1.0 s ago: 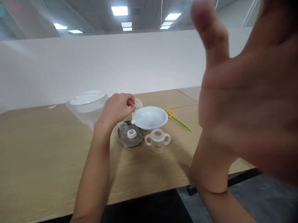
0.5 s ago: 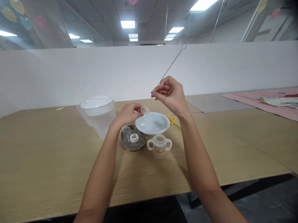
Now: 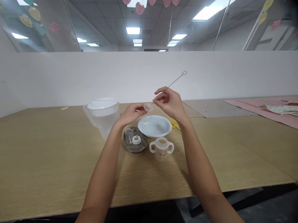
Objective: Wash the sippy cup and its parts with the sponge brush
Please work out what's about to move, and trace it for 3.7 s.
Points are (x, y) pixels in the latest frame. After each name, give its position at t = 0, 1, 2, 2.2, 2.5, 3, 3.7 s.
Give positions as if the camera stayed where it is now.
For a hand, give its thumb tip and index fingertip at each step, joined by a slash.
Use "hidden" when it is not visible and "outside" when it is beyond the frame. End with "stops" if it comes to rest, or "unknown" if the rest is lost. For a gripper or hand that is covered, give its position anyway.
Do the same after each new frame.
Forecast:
clear sippy cup straw with round valve disc: (148, 108) (155, 109) (152, 106) (160, 119) (158, 116) (155, 109) (169, 121)
thin wire straw brush: (169, 86) hidden hidden (179, 109) (164, 120) (161, 125) hidden
left hand: (149, 112)/(151, 110) (156, 111)/(159, 112) (151, 108)/(154, 106) (156, 119)/(161, 119) (153, 126)/(156, 129) (157, 112)/(159, 110) (167, 128)/(172, 126)
right hand: (154, 102)/(154, 96) (162, 88)/(159, 105) unknown

